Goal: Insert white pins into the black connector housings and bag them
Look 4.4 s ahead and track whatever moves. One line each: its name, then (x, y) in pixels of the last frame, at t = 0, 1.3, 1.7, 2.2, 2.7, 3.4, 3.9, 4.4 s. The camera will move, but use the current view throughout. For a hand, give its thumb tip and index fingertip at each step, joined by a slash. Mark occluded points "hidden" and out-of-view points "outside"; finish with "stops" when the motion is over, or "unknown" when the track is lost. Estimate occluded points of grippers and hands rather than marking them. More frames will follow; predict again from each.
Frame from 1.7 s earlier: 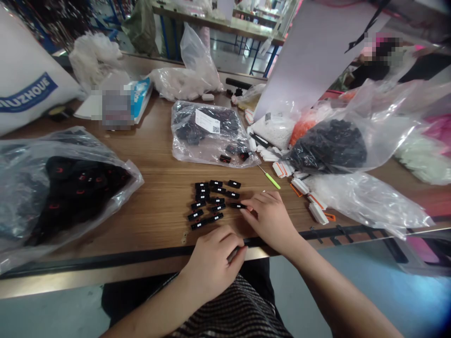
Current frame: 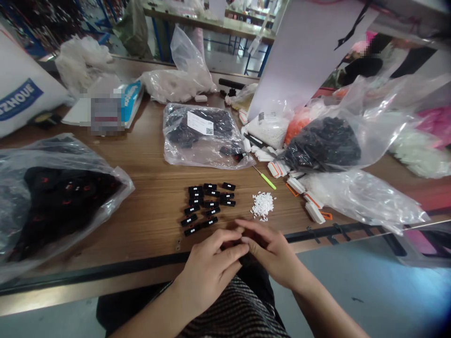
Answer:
left hand: (269, 254)/(282, 245) (269, 242)/(274, 240) stops
right hand: (282, 236)/(272, 220) (311, 206)/(310, 208) (281, 240)/(279, 244) (281, 242)/(273, 241) (290, 231)/(284, 232) (308, 193)/(305, 195) (314, 192)/(311, 195) (318, 199)/(315, 202)

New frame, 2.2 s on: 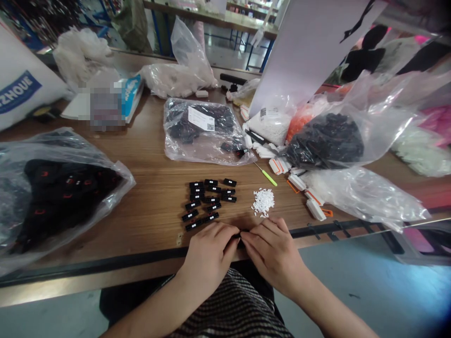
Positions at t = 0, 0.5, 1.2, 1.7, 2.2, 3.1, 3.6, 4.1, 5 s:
black connector housing: (240, 236) (242, 233) (243, 232) (243, 231) (244, 232) (243, 232) (241, 235) (241, 236) (241, 219)
left hand: (267, 237)/(273, 234) (267, 236)/(273, 234) (267, 236)/(273, 235) (268, 237)/(273, 235) (269, 237)/(273, 235) (268, 237)/(273, 236) (267, 237)/(273, 236) (268, 237)/(272, 236) (270, 243)/(272, 243)
right hand: (282, 237)/(274, 236) (291, 227)/(285, 227) (309, 189)/(306, 192) (315, 188)/(312, 191) (319, 195)/(316, 198) (303, 219)/(303, 223) (281, 233)/(279, 236) (284, 237)/(276, 238) (281, 218)/(277, 217)

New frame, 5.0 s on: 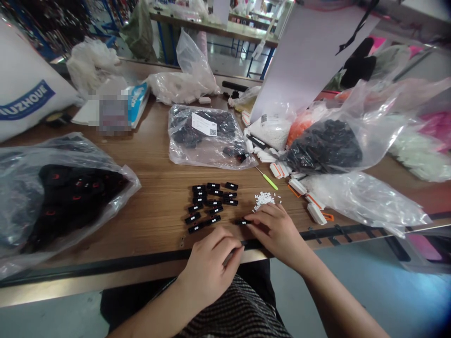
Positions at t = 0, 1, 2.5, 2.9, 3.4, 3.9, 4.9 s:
black connector housing: (243, 223) (231, 208) stops
black connector housing: (241, 158) (242, 159) (244, 235) (244, 235) (242, 238) (242, 237) (245, 234)
left hand: (271, 246)/(274, 246) (274, 246)/(271, 251) (271, 241)/(276, 235) (272, 239)/(278, 235) (270, 241)/(274, 238) stops
right hand: (282, 221)/(278, 220) (282, 155)/(278, 151) (317, 192)/(315, 200) (315, 195)/(313, 199) (283, 235)/(281, 243) (284, 240)/(276, 237) (315, 201)/(315, 203)

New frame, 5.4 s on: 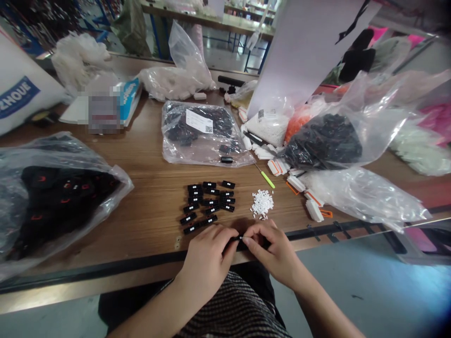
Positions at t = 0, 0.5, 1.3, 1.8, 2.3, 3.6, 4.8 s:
black connector housing: (240, 238) (239, 238) (238, 238) (238, 225) (228, 213) stops
black connector housing: (226, 160) (226, 160) (226, 160) (226, 160) (226, 160) (242, 238) (241, 238)
right hand: (279, 236)/(279, 243) (281, 234)/(281, 241) (283, 241)/(273, 241) (277, 223)/(274, 225) (274, 163)/(269, 164) (273, 241)/(270, 231) (317, 198)/(318, 202)

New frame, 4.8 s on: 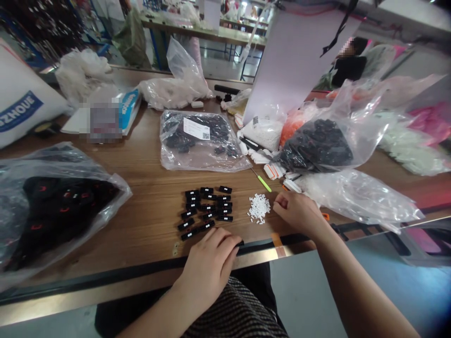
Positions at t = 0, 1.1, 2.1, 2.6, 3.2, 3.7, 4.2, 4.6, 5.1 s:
left hand: (267, 247)/(276, 241) (267, 246)/(270, 243) (264, 246)/(268, 243) (263, 245)/(269, 242) (265, 245)/(269, 242) (265, 244)/(269, 242) (264, 245)/(267, 243) stops
right hand: (314, 202)/(315, 206) (296, 224)/(296, 229) (276, 242)/(273, 247) (278, 249)/(268, 246) (304, 192)/(303, 196) (310, 193)/(310, 196) (302, 212)/(301, 215) (275, 242)/(272, 248) (276, 247)/(269, 243)

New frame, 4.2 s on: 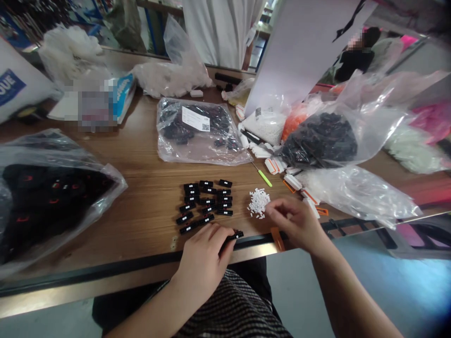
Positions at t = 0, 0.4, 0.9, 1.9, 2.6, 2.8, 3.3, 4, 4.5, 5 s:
black connector housing: (236, 235) (234, 239) (235, 239) (235, 239) (161, 201) (165, 174) (170, 176) (179, 178) (185, 181) (187, 180)
green-handled pick tool: (264, 176) (264, 176) (264, 176) (264, 176) (259, 174) (263, 175) (277, 155) (231, 139) (219, 162) (219, 165)
left hand: (264, 239)/(267, 237) (262, 240)/(266, 239) (263, 239)/(266, 239) (263, 239)/(266, 239) (205, 200)/(204, 194) (203, 172)/(202, 168) (211, 172)/(210, 171) (216, 174)/(220, 169) stops
right hand: (302, 207)/(301, 210) (275, 236)/(272, 242) (276, 241)/(269, 237) (277, 238)/(270, 235) (303, 172)/(298, 170) (307, 173)/(300, 170) (301, 149)/(301, 150) (254, 128)/(254, 141) (234, 146)/(238, 159) (231, 150)/(235, 163)

